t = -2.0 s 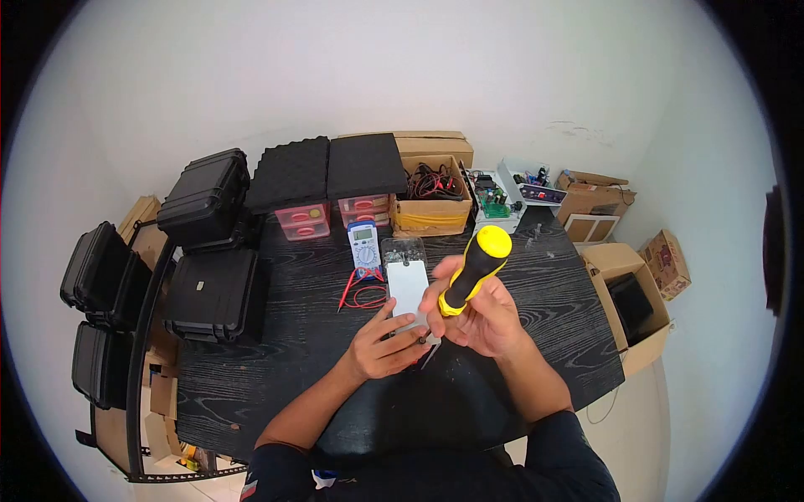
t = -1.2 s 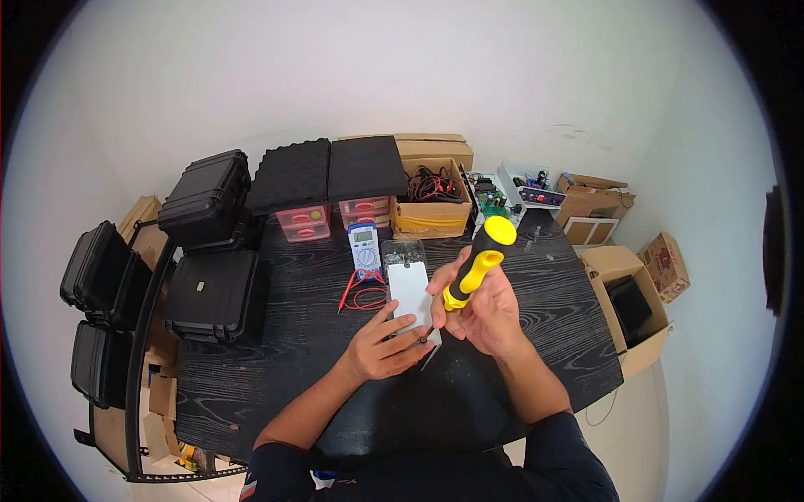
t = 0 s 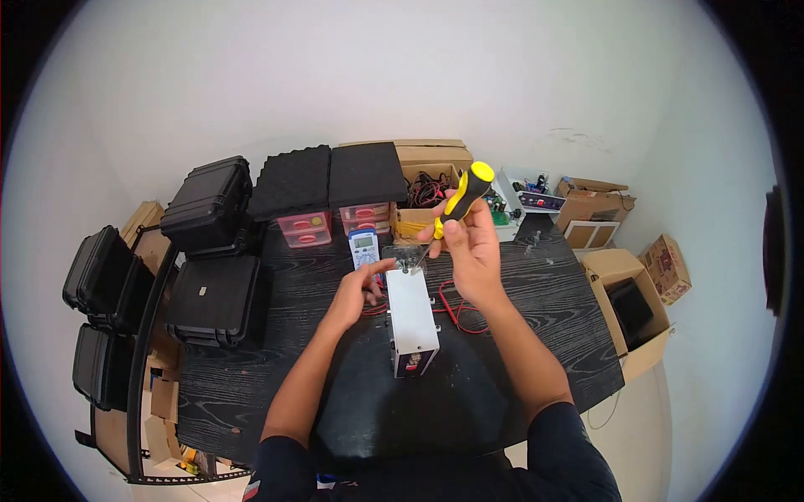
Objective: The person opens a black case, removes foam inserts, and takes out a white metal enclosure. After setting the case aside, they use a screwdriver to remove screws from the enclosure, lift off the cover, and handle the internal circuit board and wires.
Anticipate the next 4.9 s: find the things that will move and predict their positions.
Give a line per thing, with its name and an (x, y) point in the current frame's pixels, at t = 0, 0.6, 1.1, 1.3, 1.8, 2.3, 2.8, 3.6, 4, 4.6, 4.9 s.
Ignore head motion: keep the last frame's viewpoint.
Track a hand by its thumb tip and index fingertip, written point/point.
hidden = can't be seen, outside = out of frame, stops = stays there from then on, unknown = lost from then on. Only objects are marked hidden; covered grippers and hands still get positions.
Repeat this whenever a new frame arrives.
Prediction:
yellow and black screwdriver: (448, 216) (441, 216) (428, 213) (418, 210) (417, 204) (411, 202) stops
left hand: (367, 265)/(388, 263) (389, 260)/(405, 272) (384, 270)/(393, 259) (392, 282)/(398, 270) (395, 290)/(400, 277) (395, 291)/(400, 277) stops
right hand: (449, 221)/(448, 193) (440, 219)/(439, 194) (429, 220)/(420, 192) (423, 214)/(415, 187) (418, 208)/(405, 194) (411, 206)/(408, 200) (416, 200)/(409, 191) (406, 209)/(404, 199) (413, 208)/(410, 190) (417, 197)/(410, 196) (419, 198)/(405, 194)

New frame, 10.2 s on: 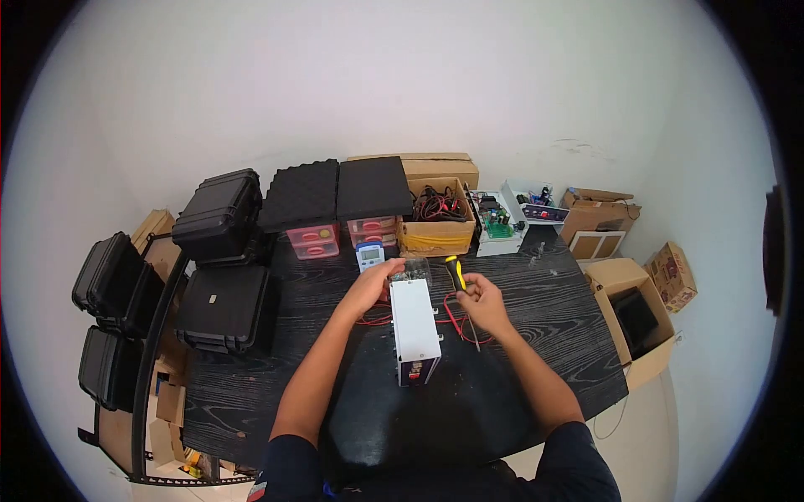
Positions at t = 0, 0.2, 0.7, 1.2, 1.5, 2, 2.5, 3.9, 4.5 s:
white metal enclosure cover: (413, 319) (413, 319) (415, 321) (394, 335) (385, 350) (393, 367) (392, 360) (529, 272) (564, 255)
metal enclosure base with circuit board: (417, 370) (417, 370) (415, 370) (390, 371) (382, 390) (395, 402) (393, 397) (409, 367) (409, 367)
left hand: (391, 260)/(404, 260) (403, 275)/(409, 259) (441, 325)/(425, 277) (392, 322)/(383, 276) (348, 338)/(348, 300) (362, 360)/(357, 323) (343, 353)/(350, 317) (358, 337)/(367, 318) (362, 347)/(367, 332)
right hand: (458, 293)/(460, 281) (461, 308)/(468, 290) (443, 305)/(452, 288) (404, 387)/(402, 313) (411, 390)/(393, 330) (421, 398)/(396, 353) (421, 393)/(396, 344) (555, 290)/(541, 283) (574, 265)/(567, 260)

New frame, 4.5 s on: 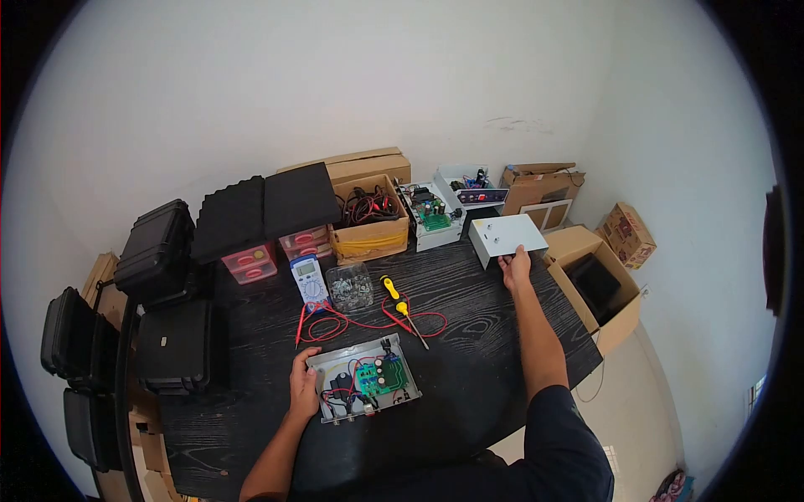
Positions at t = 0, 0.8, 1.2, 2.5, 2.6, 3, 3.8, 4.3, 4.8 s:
yellow and black screwdriver: (401, 304) (401, 304) (401, 304) (400, 285) (395, 280) (347, 341) (335, 354) (335, 361) (328, 359)
white metal enclosure cover: (507, 236) (494, 230) (495, 231) (482, 234) stops
left hand: (313, 366)/(316, 350) (314, 365)/(318, 351) (316, 365)/(318, 350) (322, 389)/(331, 360) stops
right hand: (521, 244)/(513, 239) (505, 237)/(496, 236) (494, 239)/(488, 239) (392, 287)/(402, 285) (391, 280)/(395, 276) (347, 345)/(346, 332) (339, 359)/(329, 345) (332, 371)/(323, 349) (327, 369)/(315, 348)

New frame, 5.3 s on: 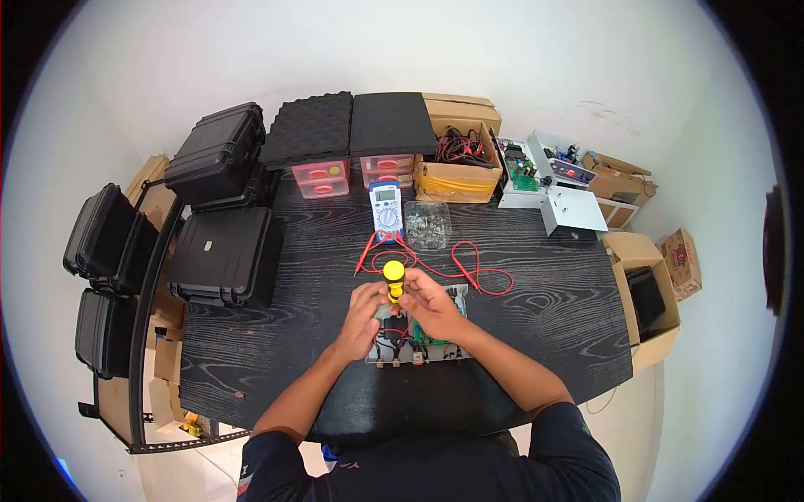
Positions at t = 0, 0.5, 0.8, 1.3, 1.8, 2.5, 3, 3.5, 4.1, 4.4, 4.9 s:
yellow and black screwdriver: (394, 287) (402, 296) (396, 302) (385, 326) (391, 311) (389, 324) (465, 238) (461, 247) stops
metal enclosure base with circuit board: (417, 326) (417, 326) (417, 326) (417, 326) (417, 326) (417, 326) (417, 326) (417, 326) (417, 320) (409, 307) (426, 301)
left hand: (378, 320)/(389, 297) (379, 320)/(391, 297) (379, 319)/(390, 295) (384, 319)/(392, 297) (377, 319)/(394, 297) (382, 321)/(393, 298) (380, 319)/(394, 298) (380, 319)/(393, 296) (341, 324)/(359, 273) (388, 373)/(375, 259) (428, 355)/(400, 248)
right hand: (398, 300)/(388, 284) (409, 307)/(392, 288) (402, 314)/(388, 294) (391, 334)/(377, 310) (393, 325)/(379, 306) (394, 336)/(383, 311) (459, 242)/(468, 222) (444, 257)/(457, 229) (428, 362)/(404, 310) (431, 363)/(424, 292) (441, 352)/(445, 271)

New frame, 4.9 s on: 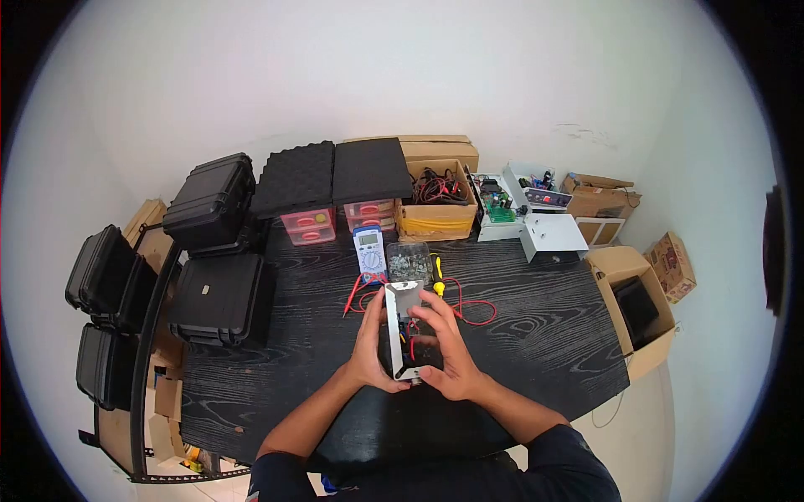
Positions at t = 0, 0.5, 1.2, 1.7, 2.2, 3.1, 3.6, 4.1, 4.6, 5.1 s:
left hand: (412, 383)/(381, 287) (414, 385)/(384, 293) (413, 386)/(385, 296) (413, 387)/(384, 295) (415, 386)/(383, 296) (415, 386)/(384, 297) (391, 357)/(374, 299) (389, 333)/(388, 325) stops
right hand: (418, 377)/(419, 305) (411, 371)/(405, 302) (405, 310)/(394, 298) (395, 304)/(394, 299) (395, 304)/(393, 299) (399, 301)/(397, 301) (411, 354)/(412, 313) (410, 362)/(411, 314) (407, 367)/(407, 314) (405, 370)/(403, 312)

